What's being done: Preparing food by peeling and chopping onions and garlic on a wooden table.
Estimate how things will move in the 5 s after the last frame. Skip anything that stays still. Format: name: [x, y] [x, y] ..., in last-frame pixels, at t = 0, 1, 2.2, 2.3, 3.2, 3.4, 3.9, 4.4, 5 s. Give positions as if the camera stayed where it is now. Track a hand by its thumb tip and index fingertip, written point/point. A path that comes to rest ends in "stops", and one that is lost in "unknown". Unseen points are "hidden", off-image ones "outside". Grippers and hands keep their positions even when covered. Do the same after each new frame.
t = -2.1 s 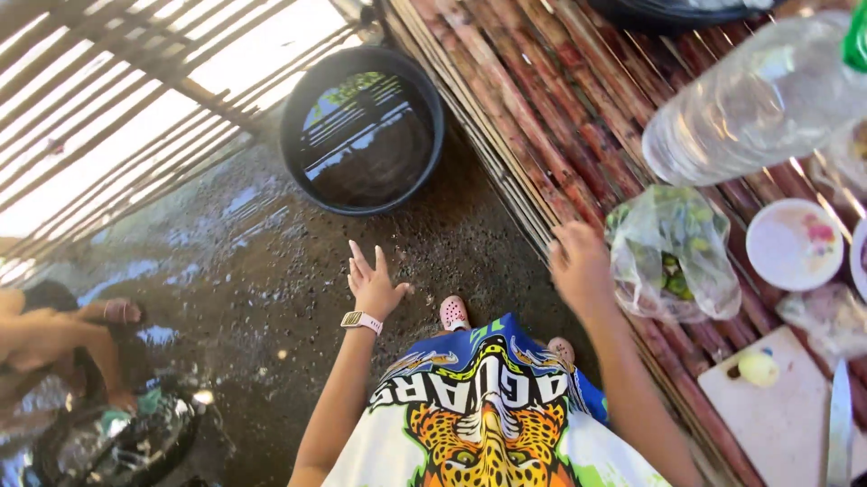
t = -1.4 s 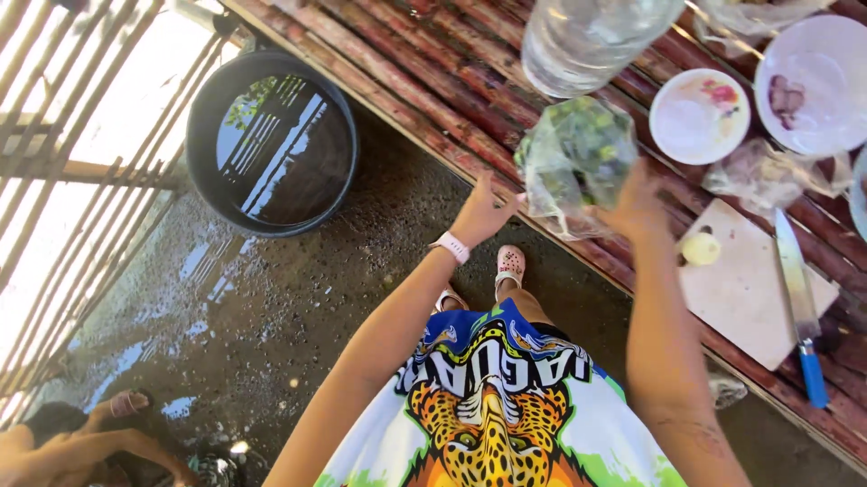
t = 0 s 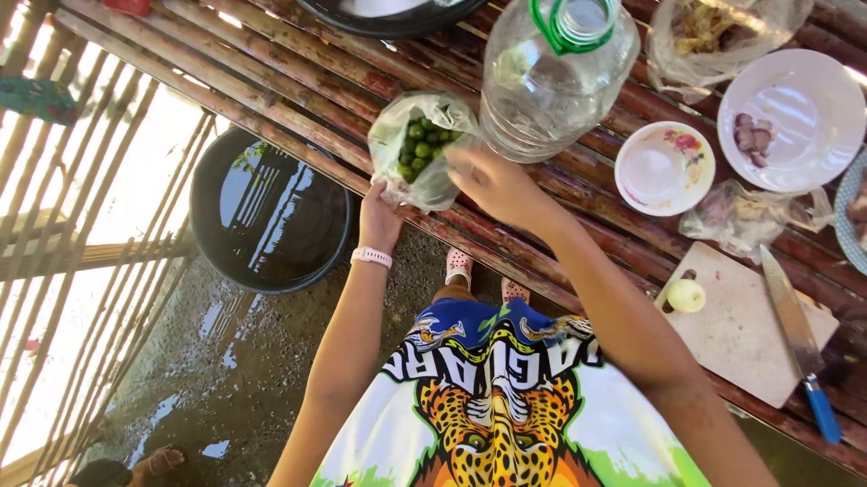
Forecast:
small white floral bowl: [664, 168] [350, 246] [311, 222] [313, 227] [557, 302] [580, 286] [590, 274] stops
peeled white onion: [687, 295] [687, 295] [687, 295] [687, 295] [687, 295] [687, 295] [673, 333] [622, 265] [624, 284]
left hand: [381, 183]/[391, 176] [319, 327]/[321, 319] [300, 323]/[305, 316] [303, 319]/[307, 313] [520, 305]/[527, 298] [539, 296]/[547, 293] [554, 283]/[558, 281] [564, 246]/[572, 235] [586, 247]/[581, 252]
right hand: [451, 177]/[444, 154] [386, 254]/[387, 248] [338, 231]/[339, 229] [342, 235]/[345, 234] [552, 316]/[548, 305] [570, 303]/[569, 294] [605, 325]/[639, 305] [564, 270]/[578, 245] [601, 262]/[599, 254]

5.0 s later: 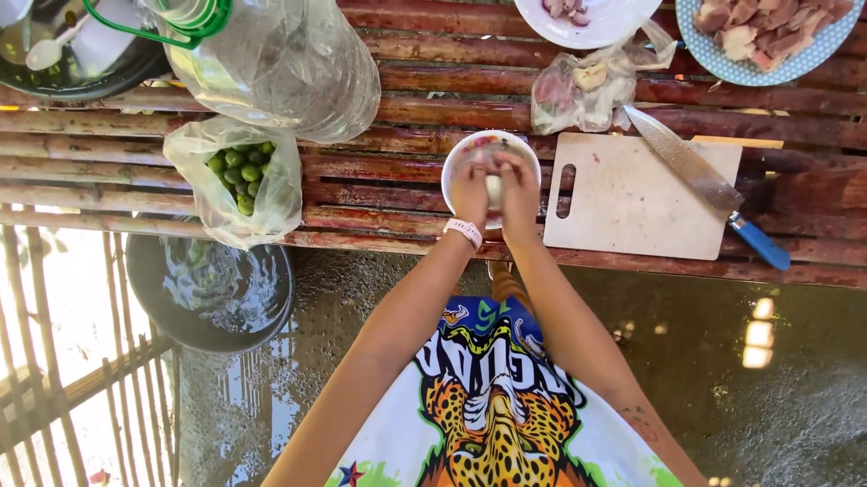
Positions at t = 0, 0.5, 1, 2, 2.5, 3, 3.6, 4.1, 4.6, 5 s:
peeled white onion: [493, 188] [482, 170] [487, 165] [499, 182] [625, 239] [652, 252] [604, 229] [544, 177] [522, 164] [560, 188]
blue-handled kitchen knife: [707, 184] [707, 184] [707, 184] [707, 184] [675, 213] [697, 221] [641, 170] stops
left hand: [482, 155]/[486, 161] [470, 151]/[481, 146] [470, 152]/[479, 142] [502, 178]/[486, 155] [613, 249]/[596, 214] [623, 259]/[613, 224] [601, 235]/[581, 202] [567, 188]/[536, 156] [543, 184]/[524, 148] [575, 208]/[552, 165]
right hand: [500, 162]/[494, 156] [542, 134]/[524, 150] [469, 159]/[480, 147] [506, 183]/[506, 170] [676, 253]/[702, 237] [683, 255]/[698, 239] [663, 138]/[663, 132] outside outside [591, 40]/[598, 24]

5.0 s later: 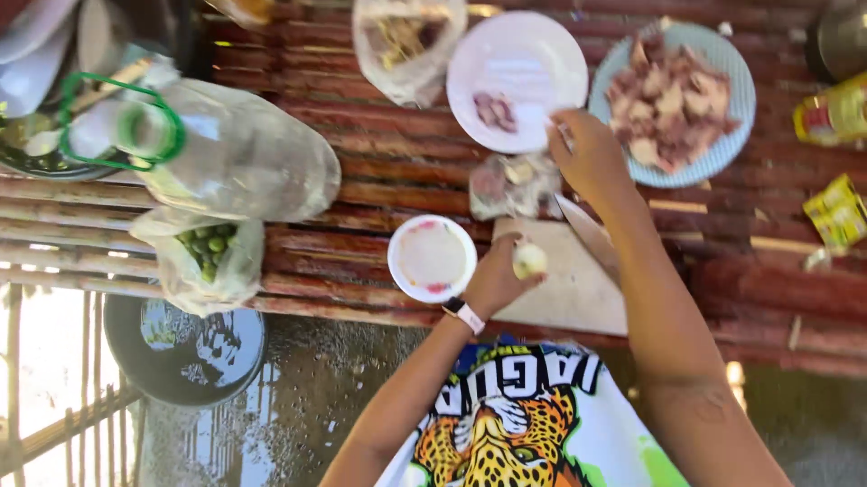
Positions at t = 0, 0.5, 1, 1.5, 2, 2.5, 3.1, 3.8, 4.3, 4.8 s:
peeled white onion: [530, 261] [552, 292] [574, 296] [564, 295] [569, 298] [567, 301] [571, 310] [555, 285] [562, 284] [548, 280]
blue-handled kitchen knife: [600, 250] [609, 284] [599, 314] [584, 325] [586, 330] [580, 318] [566, 304] [577, 286] [562, 287] [574, 285]
left hand: [545, 280]/[522, 238] [558, 313]/[543, 273] [562, 310]/[567, 254] [544, 298]/[575, 289] [553, 299]/[573, 293] [549, 298]/[569, 293] [556, 306]/[586, 297] [560, 305]/[549, 266] [565, 299]/[558, 271] [546, 296]/[551, 265]
right hand: [550, 131]/[557, 118] [622, 329]/[645, 327] [622, 360]/[630, 358] [593, 355]/[603, 356] [596, 368]/[606, 369] [593, 355]/[601, 357] [576, 339]/[586, 330] [593, 331]/[601, 330] [576, 338]/[582, 335] [582, 332]/[590, 333]

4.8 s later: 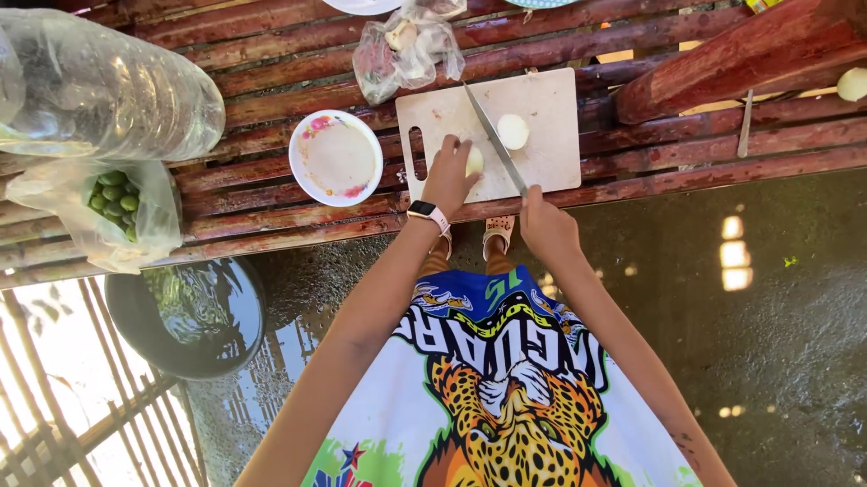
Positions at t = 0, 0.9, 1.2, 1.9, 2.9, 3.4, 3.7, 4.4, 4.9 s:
peeled white onion: [471, 161] [470, 160] [470, 159] [473, 160] [471, 173] [477, 172] [478, 169] [500, 166] [498, 165]
white onion half: [512, 131] [512, 131] [512, 131] [512, 131] [512, 131] [512, 131] [512, 131] [512, 131] [537, 150]
blue-handled kitchen knife: [505, 158] [489, 156] [486, 157] [480, 157] [476, 171] [502, 189] [599, 219] [612, 211] [611, 211]
left hand: [476, 179]/[470, 143] [472, 178]/[464, 145] [468, 177]/[462, 142] [471, 181]/[455, 137] [457, 181]/[474, 165] [464, 179]/[479, 165] [470, 183]/[474, 156] [502, 179]/[514, 166] [537, 174]/[558, 129]
right hand: [523, 205]/[534, 204] [502, 197]/[516, 198] [503, 201]/[514, 200] [499, 202]/[511, 200] [498, 201]/[505, 196] [536, 222]/[542, 220] [624, 266]/[639, 265] [625, 260]/[637, 263] [623, 259]/[635, 262]

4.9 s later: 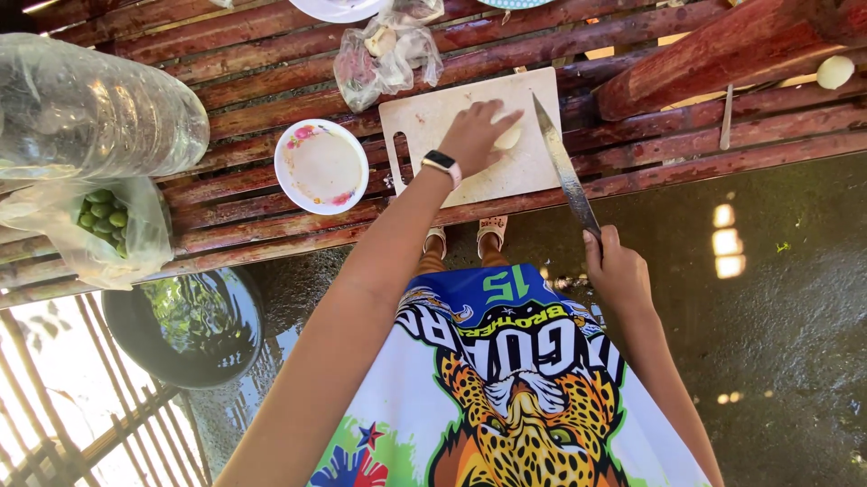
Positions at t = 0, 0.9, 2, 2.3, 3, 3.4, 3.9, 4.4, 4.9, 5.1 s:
white onion half: [507, 134] [405, 117] stops
blue-handled kitchen knife: [574, 191] [481, 150] [465, 132] [464, 137] [460, 121] [461, 124] [460, 120] [460, 125] [453, 119] [458, 111]
left hand: [504, 157]/[520, 111] [460, 170]/[454, 132] [455, 160]/[447, 131] [454, 158]/[447, 129] [453, 154]/[446, 127] [454, 152]/[446, 124] [456, 153]/[446, 125] [453, 152]/[446, 126] stops
right hand: [587, 237]/[600, 240] [494, 190]/[508, 188] [485, 179]/[495, 175] [483, 187]/[494, 184] [481, 165]/[494, 162] [481, 176]/[495, 175] [482, 173]/[494, 169] [478, 175]/[492, 176] [481, 170]/[486, 160] [477, 163]/[489, 156]

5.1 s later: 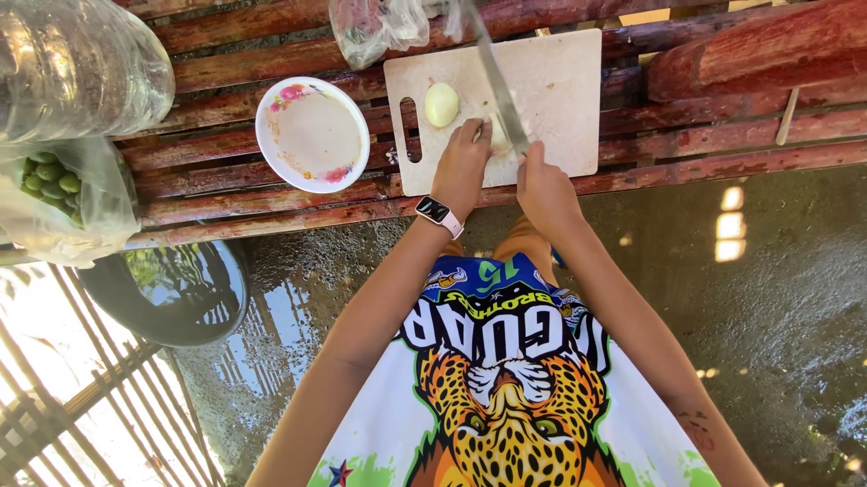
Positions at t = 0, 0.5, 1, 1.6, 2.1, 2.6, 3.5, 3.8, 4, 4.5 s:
peeled white onion: [500, 131] [508, 129] [506, 128] [502, 122] [509, 125] [517, 115] [509, 119] stops
left hand: [488, 153]/[487, 120] [493, 147]/[490, 120] [492, 147]/[491, 121] [490, 145]/[487, 120] [487, 150]/[491, 127] [487, 150]/[495, 135] [488, 116]/[477, 129] stops
right hand: [519, 163]/[532, 157] [520, 185]/[534, 181] [520, 163]/[533, 164] [518, 183]/[531, 184] [514, 167]/[527, 155] [530, 155]/[544, 155] [508, 178]/[522, 178] [503, 158]/[516, 150] [506, 170]/[520, 171] [502, 181]/[517, 182]

